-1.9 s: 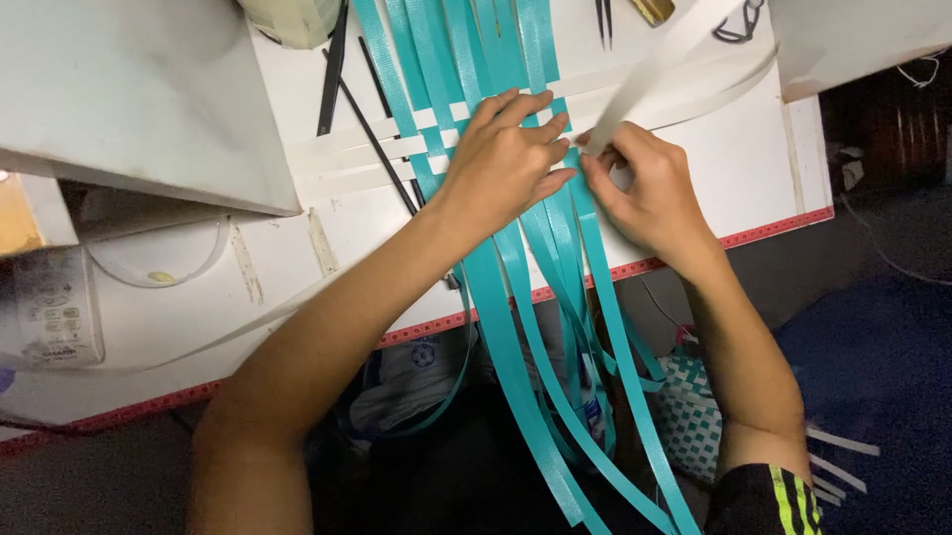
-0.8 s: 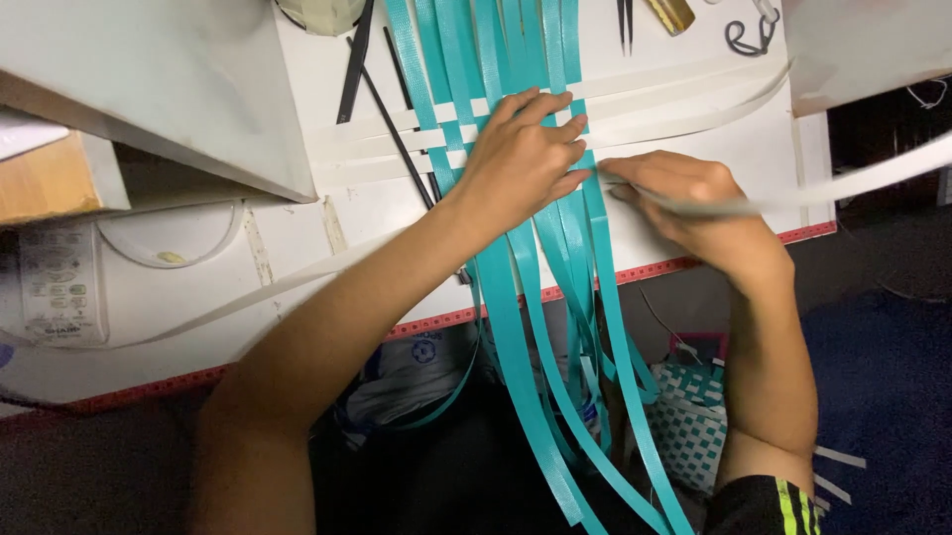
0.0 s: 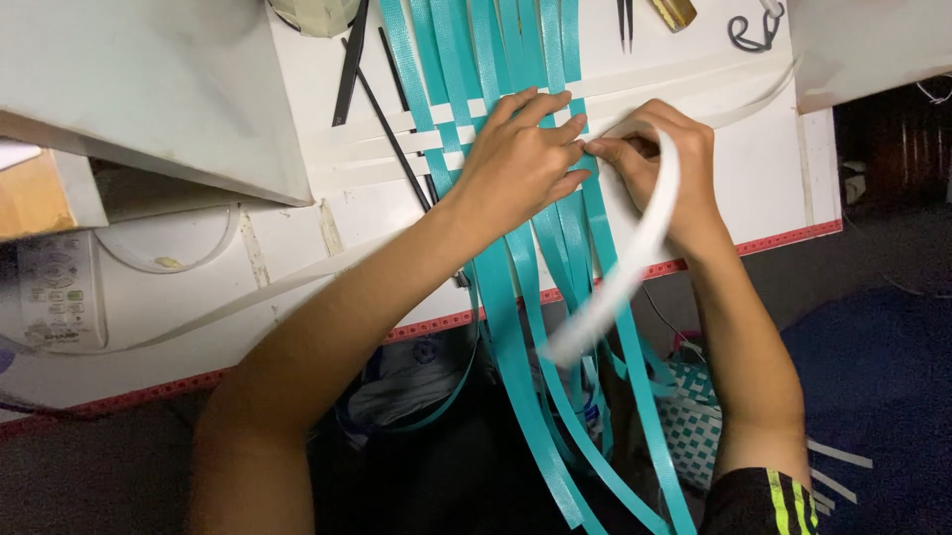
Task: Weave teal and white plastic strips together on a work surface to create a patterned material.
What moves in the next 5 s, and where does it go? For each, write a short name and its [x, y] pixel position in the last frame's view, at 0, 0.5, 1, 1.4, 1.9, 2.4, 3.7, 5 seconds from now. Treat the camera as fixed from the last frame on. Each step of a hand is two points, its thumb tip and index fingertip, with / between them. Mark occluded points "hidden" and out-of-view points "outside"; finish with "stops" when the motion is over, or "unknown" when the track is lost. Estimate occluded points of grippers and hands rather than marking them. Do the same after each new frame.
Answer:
teal plastic strip: [464, 245] [464, 245] [464, 245] [464, 245] [464, 245] [467, 251] [464, 204] [447, 203]
left hand: [583, 175]/[578, 149] [582, 178]/[573, 152] [580, 163]/[580, 152] [561, 191]/[551, 192] [473, 338]/[492, 315] [492, 312]/[497, 296] [473, 207]/[475, 199] [449, 196]/[443, 193]
right hand: [591, 139]/[603, 149] [610, 194]/[623, 200] [610, 192]/[599, 190] [610, 192]/[603, 189] [613, 196]/[598, 193] [627, 204]/[601, 199] [465, 220]/[476, 217] [476, 226]/[466, 218]

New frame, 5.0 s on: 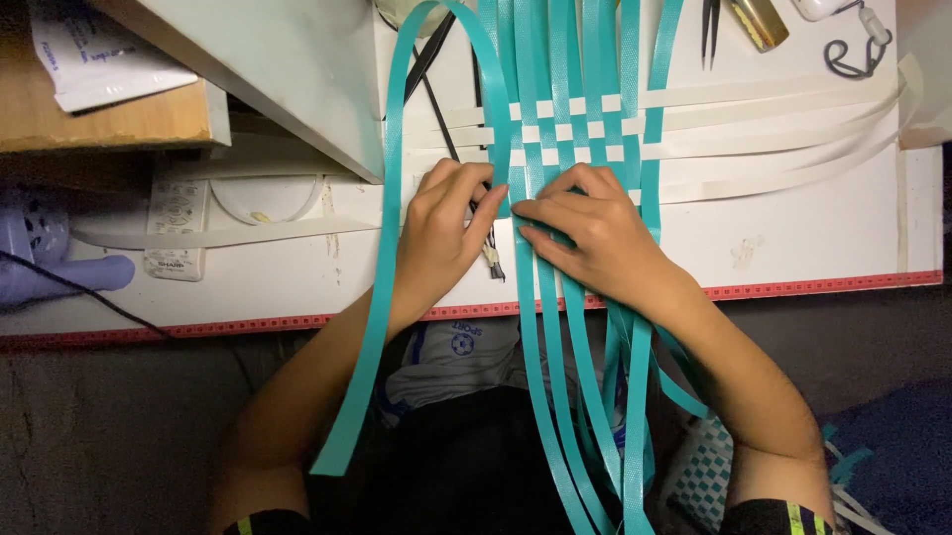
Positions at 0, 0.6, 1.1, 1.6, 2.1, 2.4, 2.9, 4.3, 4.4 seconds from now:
teal plastic strip: [503, 202] [500, 202] [502, 201] [506, 201] [512, 201] [525, 216] [520, 253] [499, 261] [501, 263]
left hand: [502, 190]/[497, 186] [501, 186]/[496, 183] [503, 189]/[495, 192] [506, 193]/[500, 197] [516, 200]/[506, 202] [522, 222]/[528, 211] [528, 252]/[550, 273] [497, 421]/[494, 415] [504, 470]/[532, 464]
right hand: [524, 222]/[516, 213] [526, 209]/[517, 203] [526, 206]/[517, 200] [525, 205]/[518, 198] [529, 225]/[517, 211] [534, 229]/[526, 222] [651, 238]/[653, 205] stops

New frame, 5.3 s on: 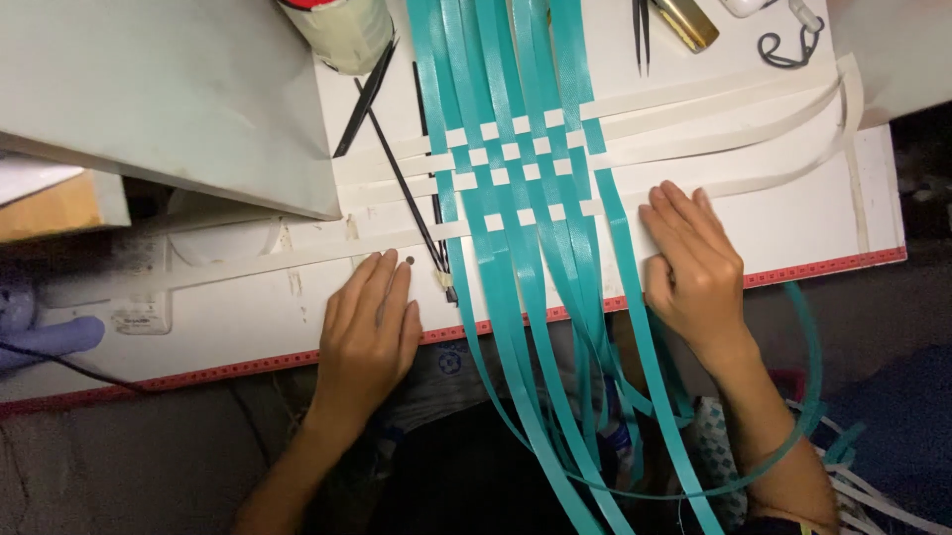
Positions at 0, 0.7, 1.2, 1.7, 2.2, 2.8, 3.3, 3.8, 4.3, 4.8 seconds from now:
white plastic strip: [527, 217] [520, 200] [519, 198] [511, 196] [521, 184] stops
left hand: [412, 300]/[411, 266] [425, 284]/[410, 235] [431, 279]/[412, 228] [427, 269]/[408, 214] [421, 274]/[402, 211] [426, 255]/[413, 196] [419, 251]/[414, 196] [414, 251]/[412, 195] [406, 245]/[400, 213] [434, 265]/[422, 246]
right hand: [669, 246]/[640, 208] [670, 230]/[643, 185] [670, 228]/[642, 182] [679, 232]/[646, 185] [676, 218]/[648, 183] [708, 247]/[681, 211] [710, 243]/[680, 211] [697, 237]/[672, 210] [698, 230]/[676, 206] [675, 222]/[668, 187]

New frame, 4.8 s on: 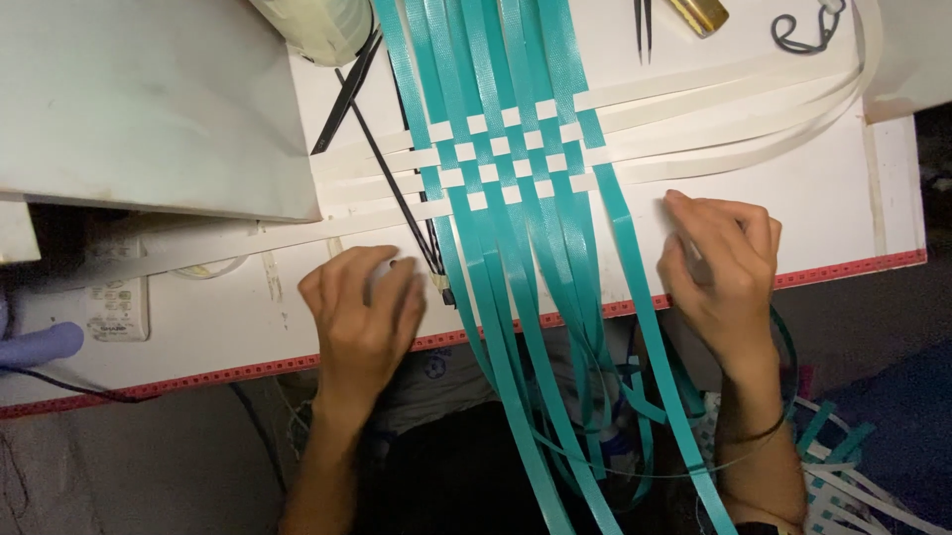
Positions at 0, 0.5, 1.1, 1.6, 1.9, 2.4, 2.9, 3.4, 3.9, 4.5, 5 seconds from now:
teal plastic strip: [541, 244] [541, 244] [541, 244] [541, 244] [541, 244] [541, 244] [541, 244] [541, 244] [534, 254] [541, 275] [570, 267]
left hand: [422, 278]/[408, 259] [466, 285]/[494, 278] [484, 288]/[497, 285] [532, 289]/[537, 284] [523, 289]/[534, 278] [517, 286]/[523, 273] [524, 285]/[534, 280] [526, 311]/[534, 287] [522, 292]/[532, 288] [519, 279]/[513, 283] [500, 272]/[516, 277]
right hand: [675, 232]/[668, 197] [636, 237]/[614, 220] [626, 236]/[600, 228] [574, 274]/[547, 265] [572, 277]/[546, 269] [526, 260]/[505, 246] [572, 288]/[550, 270] [556, 317]/[535, 281] [558, 308]/[533, 279] [555, 288]/[546, 268] [557, 253]/[548, 249]

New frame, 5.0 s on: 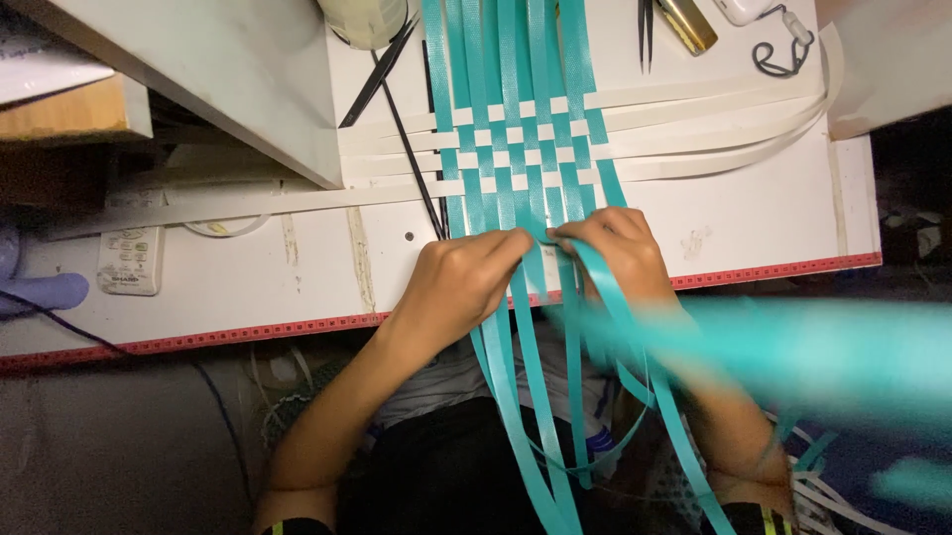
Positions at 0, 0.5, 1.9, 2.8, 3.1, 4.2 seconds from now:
teal plastic strip: [573, 247] [590, 194] [566, 259] [557, 226] [552, 224] [547, 195]
teal plastic strip: [533, 238] [534, 209] [649, 235] [654, 213] [660, 211] [661, 202]
left hand: [509, 249]/[523, 254] [530, 223]/[526, 226] [538, 254]/[562, 232] [531, 218]/[553, 216] [527, 210]/[546, 204] [539, 202]/[550, 202]
right hand: [561, 236]/[552, 232] [577, 190]/[578, 201] [572, 234]/[564, 248] [578, 238]/[572, 237] [577, 236]/[576, 239] [564, 231]/[581, 248]

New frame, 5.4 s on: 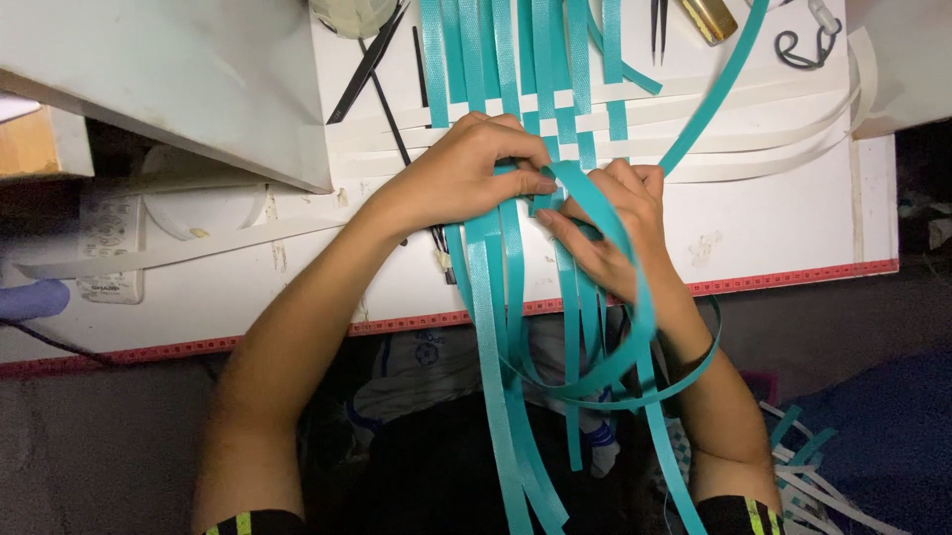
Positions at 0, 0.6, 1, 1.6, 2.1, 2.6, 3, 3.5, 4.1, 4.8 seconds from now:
teal plastic strip: [562, 172] [552, 194] [550, 193] [551, 192] [552, 192] [553, 193] [554, 192] [558, 194] [552, 184] [537, 179]
teal plastic strip: [665, 168] [665, 167] [666, 166] [667, 164] [667, 164] [667, 164] [669, 163] [686, 162] [636, 167] [618, 149]
left hand: [551, 186]/[552, 188] [549, 205]/[537, 209] [541, 198]/[534, 207] [541, 200]/[534, 208] [541, 198]/[536, 205] [541, 200]/[536, 207] [543, 200]/[538, 207] [550, 213]/[544, 210] [542, 195]/[546, 205] [531, 193]/[531, 190]
right hand: [539, 210]/[566, 229] [542, 208]/[564, 228] [541, 206]/[567, 224] [543, 204]/[558, 213] [546, 203]/[559, 214] [543, 205]/[559, 214] [544, 204]/[558, 211] [542, 208]/[568, 215] [570, 178]/[619, 147] [543, 192]/[548, 194]

